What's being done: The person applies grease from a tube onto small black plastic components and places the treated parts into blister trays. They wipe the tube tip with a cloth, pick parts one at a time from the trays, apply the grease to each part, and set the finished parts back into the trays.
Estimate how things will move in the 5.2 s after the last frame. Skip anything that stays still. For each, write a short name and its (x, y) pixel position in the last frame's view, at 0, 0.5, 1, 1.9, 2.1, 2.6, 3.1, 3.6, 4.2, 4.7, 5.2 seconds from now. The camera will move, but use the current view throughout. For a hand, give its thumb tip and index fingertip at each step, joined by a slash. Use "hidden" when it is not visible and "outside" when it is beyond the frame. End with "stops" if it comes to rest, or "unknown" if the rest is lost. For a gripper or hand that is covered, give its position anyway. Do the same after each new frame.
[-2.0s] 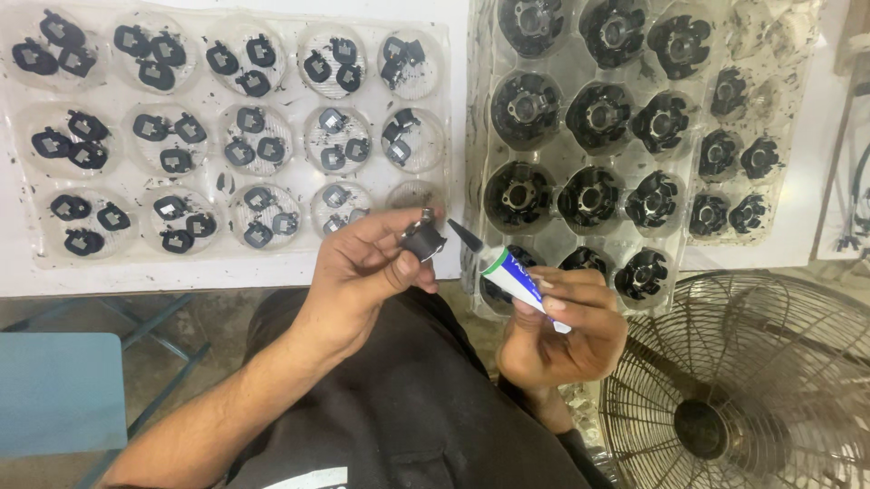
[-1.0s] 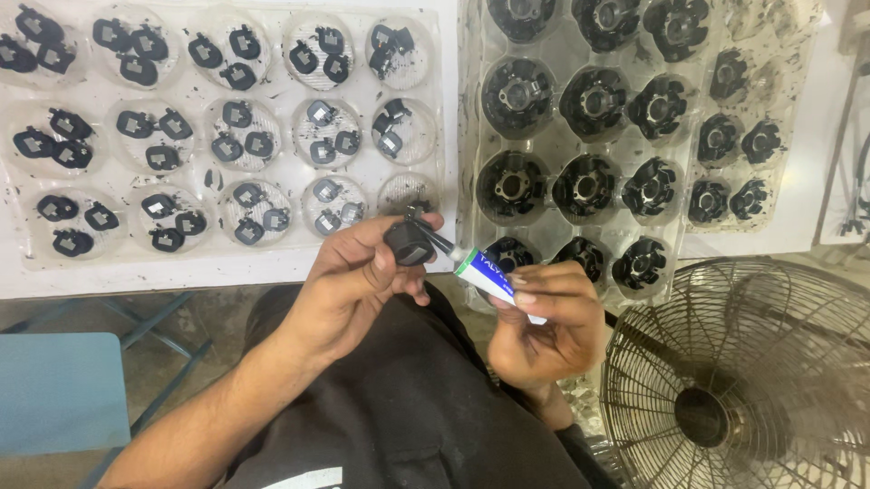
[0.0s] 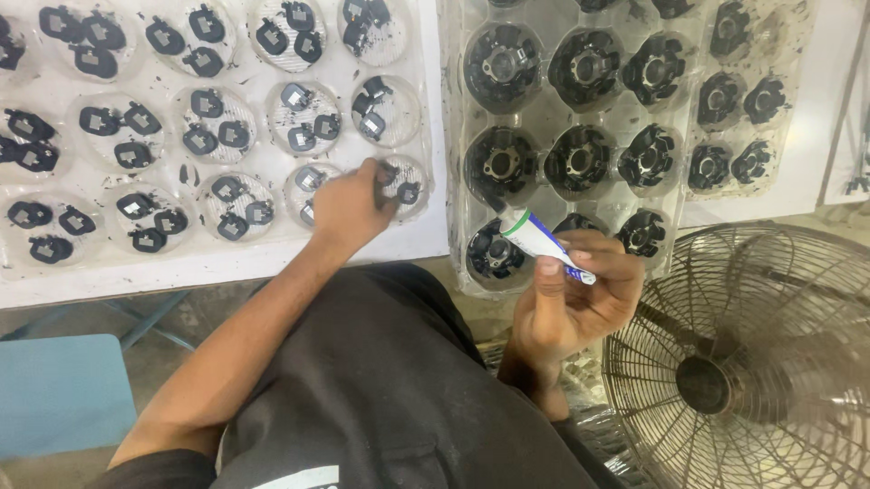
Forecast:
white and blue grease tube: (537, 240) (528, 225) (446, 294) (385, 339) (385, 344) (378, 331) (400, 316) (413, 308) (520, 267) (498, 275) (438, 282)
small black plastic component: (383, 200) (373, 191) (309, 241) (314, 255) (314, 256) (327, 252) (351, 263) (352, 259) (376, 205) stops
left hand: (391, 203)/(380, 179) (371, 186)/(376, 181) (323, 281)/(296, 209) (288, 307)/(280, 235) (289, 310)/(278, 238) (299, 301)/(300, 233) (303, 311)/(335, 252) (298, 296)/(344, 247) (380, 217)/(366, 195) (390, 219)/(361, 205) (300, 220)/(285, 208)
right hand: (548, 254)/(578, 263) (549, 239)/(568, 215) (452, 307)/(492, 309) (394, 337)/(425, 359) (394, 338)/(425, 361) (392, 335)/(418, 354) (405, 317)/(445, 339) (419, 309)/(452, 326) (530, 279)/(564, 288) (507, 291)/(547, 297) (447, 302)/(487, 299)

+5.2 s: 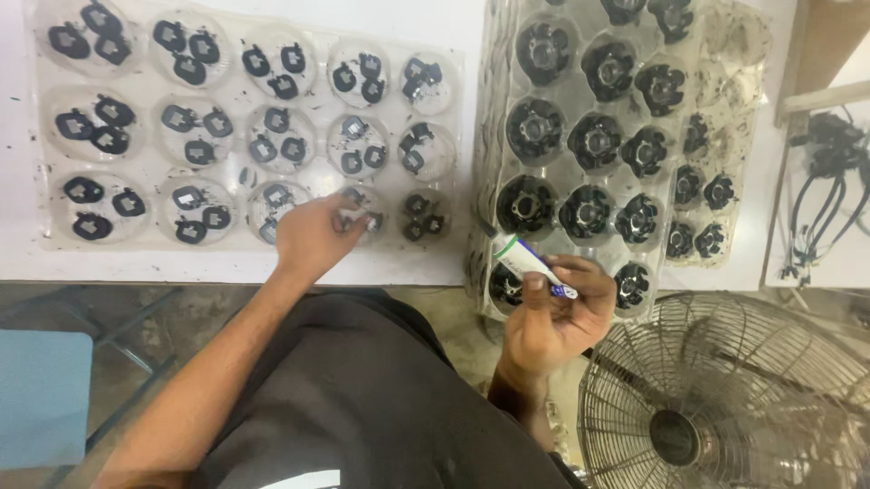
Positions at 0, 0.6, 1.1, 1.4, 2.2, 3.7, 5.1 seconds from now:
white and blue grease tube: (526, 262) (141, 244) outside outside outside hidden hidden
left hand: (367, 222)/(354, 212) (14, 208)/(6, 195) outside outside outside unknown
right hand: (534, 277)/(564, 278) (160, 253)/(184, 236) outside outside outside unknown

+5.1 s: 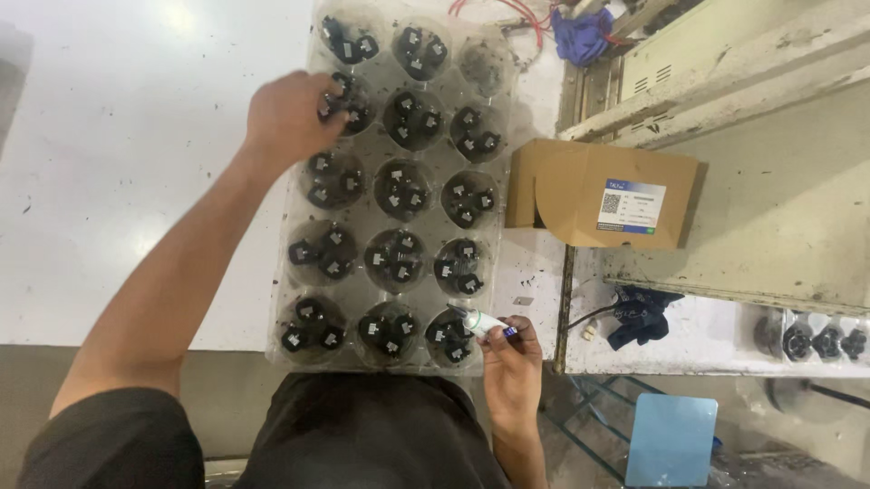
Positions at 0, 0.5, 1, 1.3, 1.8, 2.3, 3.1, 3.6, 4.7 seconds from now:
white and blue grease tube: (485, 325) (493, 314) (512, 303) (499, 288) (450, 365) (442, 375) (438, 372) (454, 367) (501, 330)
small black plastic component: (332, 30) (336, 18) (341, 6) (347, 172) (345, 304) (341, 316) (343, 309) (366, 325) (359, 162)
left hand: (343, 114)/(337, 94) (355, 37)/(359, 13) (356, 24)/(346, 2) (356, 196)/(339, 151) (372, 317)/(365, 263) (351, 336)/(364, 281) (360, 332)/(365, 277) (374, 342)/(393, 294) (366, 183)/(352, 145)
right hand: (499, 329)/(508, 322) (508, 322)/(516, 310) (520, 315)/(530, 303) (507, 303)/(521, 294) (453, 363)/(487, 382) (439, 377)/(472, 395) (439, 376)/(472, 389) (458, 375)/(492, 389) (500, 338)/(538, 352)

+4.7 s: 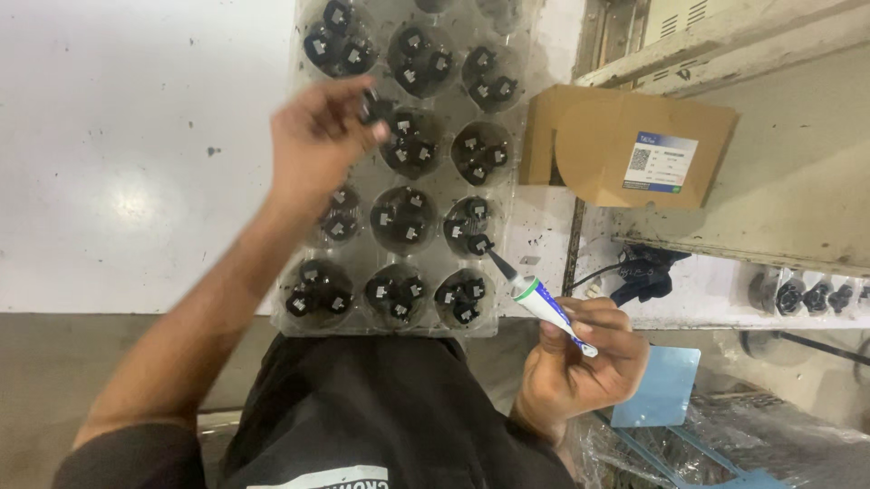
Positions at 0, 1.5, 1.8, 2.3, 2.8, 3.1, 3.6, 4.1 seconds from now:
white and blue grease tube: (545, 306) (450, 274) (445, 276) (513, 121) (486, 31) (487, 24) (446, 210) (467, 267)
small black plastic component: (377, 111) outside outside outside outside outside outside outside
left hand: (382, 136)/(365, 90) outside outside outside outside outside outside outside
right hand: (545, 315)/(586, 329) (453, 286)/(474, 284) (450, 287)/(468, 288) (526, 129)/(535, 113) (489, 9)/(490, 9) (491, 5)/(490, 9) (456, 209)/(463, 202) (482, 265)/(484, 257)

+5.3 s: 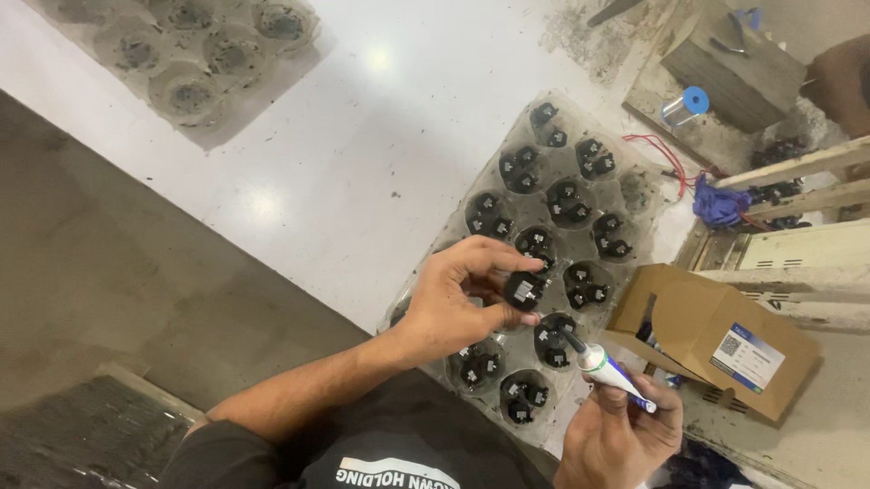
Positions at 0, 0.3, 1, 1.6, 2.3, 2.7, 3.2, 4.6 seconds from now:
white and blue grease tube: (610, 374) (605, 400) (596, 401) (598, 393) (614, 390) (612, 383) (662, 398) (655, 397)
small black plastic component: (523, 289) (529, 310) (530, 323) (530, 316) (544, 337) (544, 333) (543, 170) hidden
left hand: (527, 319)/(536, 270) (518, 322)/(542, 280) (536, 338)/(560, 295) (538, 336)/(556, 291) (549, 343)/(567, 321) (546, 329)/(569, 320) (557, 178)/(552, 152) (597, 135)/(606, 130)
right hand: (615, 386)/(635, 389) (604, 404)/(632, 423) (600, 403)/(632, 419) (601, 400)/(634, 413) (615, 392)/(646, 416) (612, 382)/(645, 407) (660, 401)/(692, 427) (658, 407)/(679, 413)

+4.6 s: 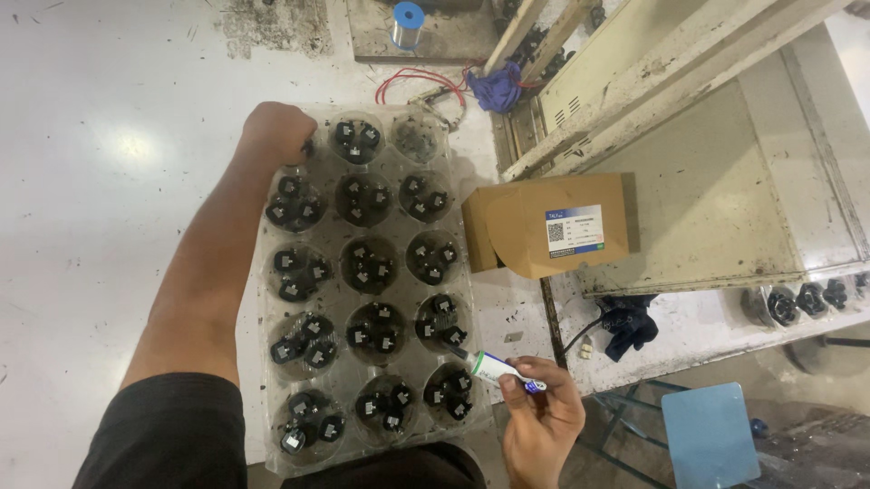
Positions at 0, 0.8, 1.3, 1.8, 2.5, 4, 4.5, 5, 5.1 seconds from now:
white and blue grease tube: (499, 372) (452, 374) (423, 443) (420, 456) (426, 462) (463, 406) (498, 399) (525, 392) (545, 395)
small black plastic component: (307, 147) (289, 324) (335, 406) (345, 407) (347, 410) (328, 301) (328, 215) (328, 146) hidden
left hand: (304, 149)/(310, 137) (300, 339)/(275, 295) (331, 436)/(319, 382) (331, 436)/(331, 386) (342, 440)/(339, 387) (333, 320)/(319, 288) unknown
right hand: (506, 379)/(523, 371) (464, 378)/(473, 362) (428, 446)/(450, 469) (430, 450)/(445, 475) (441, 461)/(448, 487) (465, 413)/(496, 424) (501, 405)/(526, 414) (529, 399)/(552, 405) (548, 403)/(570, 410)

